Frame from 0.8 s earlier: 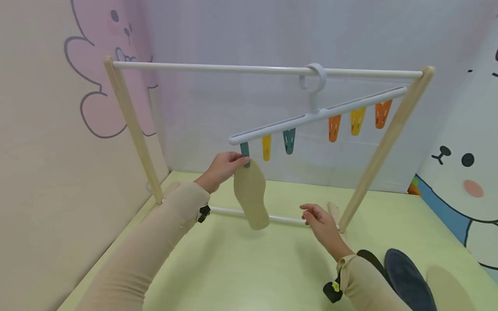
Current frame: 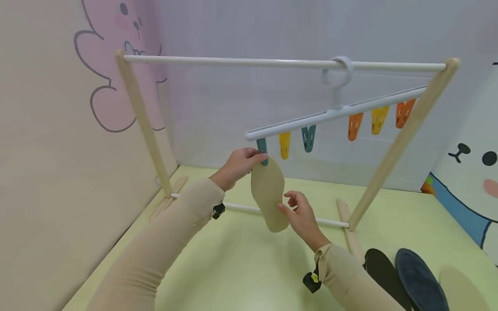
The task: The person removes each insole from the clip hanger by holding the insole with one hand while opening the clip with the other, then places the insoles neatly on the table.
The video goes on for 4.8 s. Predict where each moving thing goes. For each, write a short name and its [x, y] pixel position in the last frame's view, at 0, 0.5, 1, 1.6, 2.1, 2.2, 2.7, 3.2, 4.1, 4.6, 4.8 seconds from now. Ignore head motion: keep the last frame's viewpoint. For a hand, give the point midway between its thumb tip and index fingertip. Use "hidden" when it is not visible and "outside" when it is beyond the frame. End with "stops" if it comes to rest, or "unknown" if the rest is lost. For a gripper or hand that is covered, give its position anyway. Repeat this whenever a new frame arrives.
beige insole: [268, 194] [261, 202] [261, 205] [261, 206] [263, 208] [263, 207] [269, 210] [270, 214] [281, 217] [295, 219] [297, 214]
left hand: [265, 157] [267, 155] [270, 148] [274, 146] [276, 146] [277, 146] [278, 147] [278, 148] [274, 146] stops
right hand: [280, 202] [266, 214] [265, 216] [265, 214] [266, 216] [267, 216] [272, 219] [275, 224] [286, 227] [300, 225] [302, 222]

